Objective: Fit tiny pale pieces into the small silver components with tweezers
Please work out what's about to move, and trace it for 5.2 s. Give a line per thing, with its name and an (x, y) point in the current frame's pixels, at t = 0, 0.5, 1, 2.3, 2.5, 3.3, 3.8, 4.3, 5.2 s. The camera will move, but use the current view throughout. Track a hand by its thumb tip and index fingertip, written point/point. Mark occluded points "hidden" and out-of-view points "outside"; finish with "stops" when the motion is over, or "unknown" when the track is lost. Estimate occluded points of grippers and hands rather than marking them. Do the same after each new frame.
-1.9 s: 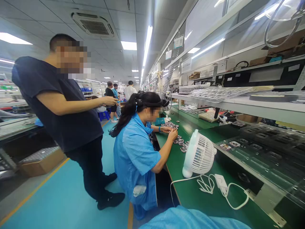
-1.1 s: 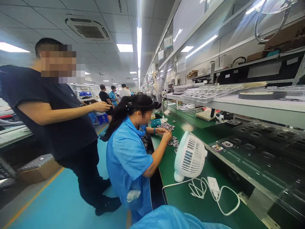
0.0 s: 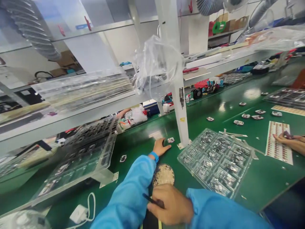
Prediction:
black tweezers: (153, 201) (160, 189) (155, 189) (151, 196) (150, 198) (153, 194) (153, 195) (178, 188) (184, 149)
small silver component: (171, 140) (151, 158) (139, 209) (144, 207) (144, 207) (142, 208) (142, 206) (142, 209) (141, 209)
left hand: (170, 146)/(167, 139) (153, 164)/(151, 156) (141, 204)/(145, 199) (143, 205)/(148, 197) (143, 205)/(148, 196) (141, 204)/(148, 196) (141, 202)/(147, 193) (146, 209)/(148, 208) (143, 199)/(147, 201)
right hand: (150, 208)/(160, 206) (153, 181)/(157, 189) (150, 194)/(153, 191) (149, 201)/(146, 200) (148, 203)/(145, 201) (149, 201)/(149, 199) (148, 202)/(150, 199) (172, 184)/(172, 187) (178, 157)/(180, 147)

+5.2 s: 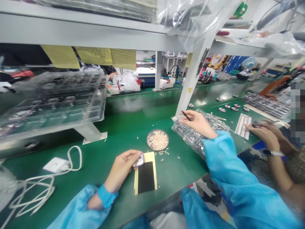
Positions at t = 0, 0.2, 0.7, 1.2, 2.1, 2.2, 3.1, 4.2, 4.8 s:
black tweezers: (186, 116) (159, 127) (151, 143) (152, 141) (150, 144) (149, 144) (150, 143) (163, 133) (163, 134)
small silver component: (138, 160) (133, 152) (132, 147) (134, 147) (134, 147) (134, 147) (137, 146) (137, 145) (110, 121)
left hand: (142, 152)/(143, 155) (133, 147)/(137, 145) (140, 156)/(138, 142) (141, 153)/(138, 142) (143, 154)/(142, 144) (143, 153)/(142, 145) (142, 153)/(144, 147) (137, 146)/(138, 140) (133, 134)/(135, 131)
right hand: (180, 121)/(180, 114) (151, 135)/(152, 133) (143, 149)/(146, 151) (143, 146)/(148, 152) (141, 152)/(145, 146) (141, 153)/(144, 147) (139, 154)/(145, 150) (156, 138)/(157, 140) (159, 136)/(160, 138)

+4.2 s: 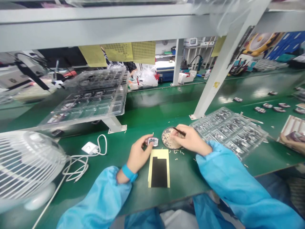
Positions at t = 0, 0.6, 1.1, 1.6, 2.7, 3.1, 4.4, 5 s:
black tweezers: (179, 132) (179, 132) (180, 135) (168, 144) (173, 143) (174, 146) (167, 153) (166, 153)
small silver component: (153, 142) (129, 116) stops
left hand: (152, 141)/(153, 135) (150, 130)/(151, 126) unknown
right hand: (171, 136)/(173, 138) (175, 134)/(176, 136) (179, 130)/(179, 136) (165, 147)/(164, 147) (168, 147)/(167, 146) (168, 149)/(166, 147) (163, 157)/(158, 155) (162, 156)/(158, 154)

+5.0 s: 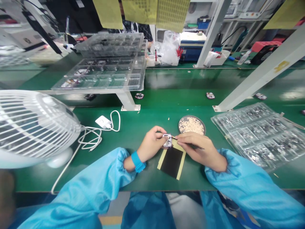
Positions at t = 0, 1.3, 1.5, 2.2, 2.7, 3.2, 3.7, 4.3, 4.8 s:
black tweezers: (187, 143) (229, 124) (254, 118) (226, 110) (185, 137) (184, 132) (184, 130) stops
small silver component: (167, 141) (165, 137) (167, 138) (170, 140) (169, 137) (170, 134) stops
left hand: (172, 137)/(165, 133) (171, 134)/(165, 130) (174, 136)/(168, 132) (169, 133)/(173, 134) (169, 136)/(171, 131) (172, 142)/(171, 125) stops
right hand: (181, 146)/(178, 143) (228, 125)/(218, 133) (246, 121)/(243, 122) (223, 116)/(221, 114) (176, 140)/(175, 140) (173, 136)/(176, 142) (174, 134)/(176, 142) (174, 134)/(176, 142) (174, 137)/(179, 134)

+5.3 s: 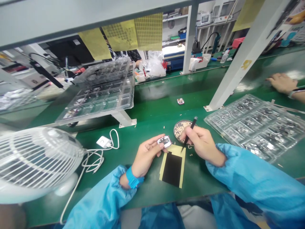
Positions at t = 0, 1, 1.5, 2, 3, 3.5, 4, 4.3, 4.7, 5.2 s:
black tweezers: (189, 134) (182, 136) (179, 150) (178, 138) (176, 138) (179, 137) (177, 143) (176, 143) (192, 121) (187, 134)
small silver component: (164, 142) (166, 144) (165, 143) (164, 143) (166, 145) (168, 142) (166, 144) (166, 143) (151, 110) (145, 111)
small silver component: (181, 101) (181, 101) (181, 101) (181, 101) (181, 101) (181, 101) (181, 101) (181, 101) (181, 101) (164, 107)
left hand: (164, 143)/(165, 135) (166, 146)/(167, 137) (164, 144)/(165, 135) (167, 148)/(164, 136) (166, 148)/(169, 142) (168, 145)/(171, 139) (167, 147)/(171, 142) (167, 146)/(170, 140) (151, 109)/(151, 107) (168, 111)/(164, 106)
right hand: (185, 128)/(181, 139) (176, 138)/(174, 140) (176, 155)/(173, 153) (169, 144)/(168, 136) (162, 148)/(171, 145) (169, 146)/(171, 138) (171, 146)/(170, 143) (172, 145)/(171, 144) (189, 121)/(188, 124) (180, 138)/(186, 145)

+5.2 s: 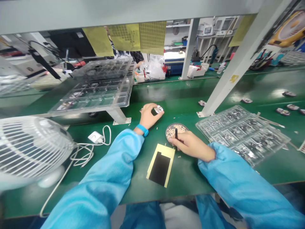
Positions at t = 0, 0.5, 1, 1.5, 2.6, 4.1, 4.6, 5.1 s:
black tweezers: (176, 137) (168, 143) (169, 142) (168, 147) (169, 146) (244, 111) (242, 109) (183, 117)
small silver component: (159, 109) (141, 146) (143, 150) (144, 150) (144, 149) (150, 149) (147, 153) (153, 140)
left hand: (162, 113)/(159, 108) (154, 145)/(153, 143) (155, 149)/(156, 146) (155, 148)/(156, 146) (155, 148)/(156, 145) (156, 144)/(154, 142) (154, 144)/(154, 142) (158, 130)/(159, 133)
right hand: (170, 140)/(175, 147) (161, 147)/(161, 146) (161, 147)/(163, 145) (161, 151)/(161, 148) (160, 149)/(160, 147) (234, 114)/(243, 118) (233, 116)/(240, 115) (174, 123)/(172, 120)

